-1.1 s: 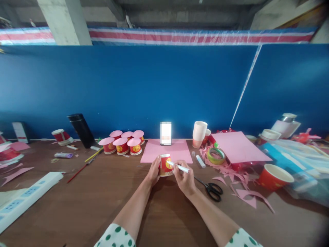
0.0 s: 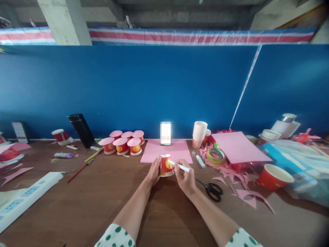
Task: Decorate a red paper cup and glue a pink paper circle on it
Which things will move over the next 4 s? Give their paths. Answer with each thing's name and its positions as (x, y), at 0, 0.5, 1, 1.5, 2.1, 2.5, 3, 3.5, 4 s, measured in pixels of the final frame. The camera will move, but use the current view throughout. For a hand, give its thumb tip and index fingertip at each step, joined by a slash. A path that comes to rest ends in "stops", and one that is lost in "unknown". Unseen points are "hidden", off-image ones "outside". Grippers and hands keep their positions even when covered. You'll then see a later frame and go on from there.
right hand: (176, 166)/(175, 165) (177, 166)/(175, 167) (176, 167)/(173, 167) (177, 166)/(175, 167) (179, 164)/(176, 162) (175, 166)/(171, 160) (174, 166)/(170, 160) (176, 165)/(172, 159) (176, 164)/(172, 158)

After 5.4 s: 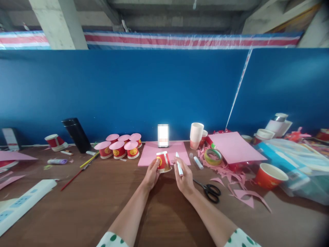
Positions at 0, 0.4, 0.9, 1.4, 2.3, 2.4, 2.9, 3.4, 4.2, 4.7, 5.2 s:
right hand: (177, 165)/(174, 157) (176, 169)/(171, 162) (174, 169)/(170, 164) stops

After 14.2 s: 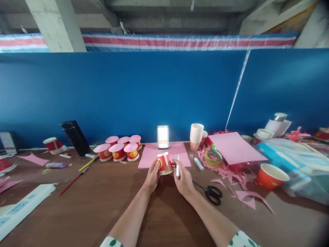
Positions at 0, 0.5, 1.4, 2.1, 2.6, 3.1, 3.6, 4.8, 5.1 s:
red paper cup with gold emblem: (164, 164) (163, 163) (164, 161) (167, 161) (164, 162) (164, 161) (165, 161) (158, 160) (161, 161)
left hand: (161, 161)/(164, 159) (158, 161)/(162, 159) (158, 160)/(158, 158) (161, 161)/(163, 159) (158, 161)/(163, 159) (156, 160)/(163, 158) stops

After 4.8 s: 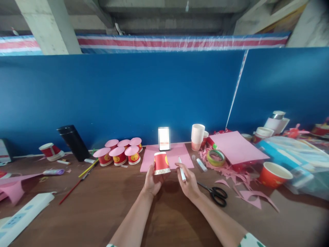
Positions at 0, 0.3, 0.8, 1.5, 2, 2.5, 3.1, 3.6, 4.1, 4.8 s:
red paper cup with gold emblem: (161, 163) (164, 164) (164, 165) (167, 166) stops
white marker pen: (182, 169) (183, 169) (183, 173) (178, 178) (178, 178) (178, 177) (178, 178) (178, 177) (180, 175) (184, 172)
left hand: (155, 162)/(163, 159) (157, 162)/(165, 161) (159, 161)/(164, 161) (161, 163)/(166, 165) (162, 163)/(166, 166) stops
right hand: (179, 170)/(175, 164) (179, 170)/(176, 162) (181, 172)/(178, 168) (176, 177)/(173, 175) (176, 176)/(173, 175) (176, 177)/(173, 176) (176, 177)/(173, 176) (176, 177)/(173, 175) (178, 175)/(175, 173) (182, 171)/(179, 171)

